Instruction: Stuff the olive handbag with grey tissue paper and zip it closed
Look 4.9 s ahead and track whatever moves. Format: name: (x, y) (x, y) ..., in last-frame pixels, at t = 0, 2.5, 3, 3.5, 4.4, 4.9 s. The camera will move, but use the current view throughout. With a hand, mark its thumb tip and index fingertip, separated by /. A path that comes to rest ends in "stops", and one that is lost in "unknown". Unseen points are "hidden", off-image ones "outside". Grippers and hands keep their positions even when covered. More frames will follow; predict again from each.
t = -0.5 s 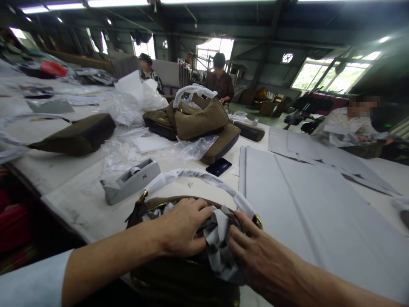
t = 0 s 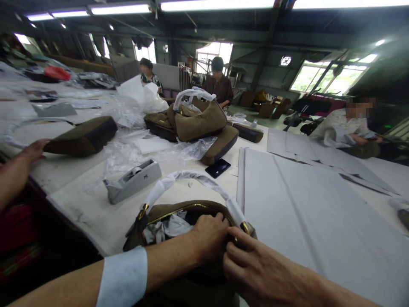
olive handbag with wrapped handle: (189, 260) (190, 258) (195, 250) (196, 250) (193, 242) (190, 246)
crumpled grey tissue paper: (173, 228) (191, 236) (199, 229) (200, 226) (181, 222) (181, 226)
left hand: (227, 244)/(226, 231) (150, 240)/(145, 246) (165, 258)/(172, 238) unknown
right hand: (234, 274)/(235, 268) (241, 268)/(242, 260) (231, 257)/(230, 250) (224, 262)/(221, 251) (267, 217)/(266, 213) (265, 219)/(266, 207)

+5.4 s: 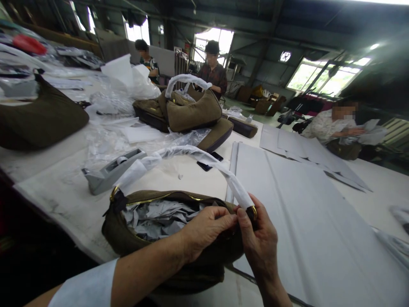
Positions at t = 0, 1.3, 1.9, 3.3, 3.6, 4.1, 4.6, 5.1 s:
olive handbag with wrapped handle: (176, 237) (203, 231) (191, 225) (190, 213) (193, 199) (194, 193) (194, 198) (172, 246)
left hand: (242, 214)/(232, 227) (186, 200)/(183, 204) (164, 174)/(159, 175) (91, 191)/(93, 179) (167, 187)/(168, 169) (186, 177)/(188, 164) (162, 154)/(167, 167) (108, 180)/(129, 189)
right hand: (241, 211)/(244, 199) (243, 230)/(252, 221) (225, 230)/(232, 235) (206, 259)/(200, 240) (205, 203)/(212, 186) (197, 187)/(201, 173) (247, 197)/(224, 200) (244, 226)/(226, 217)

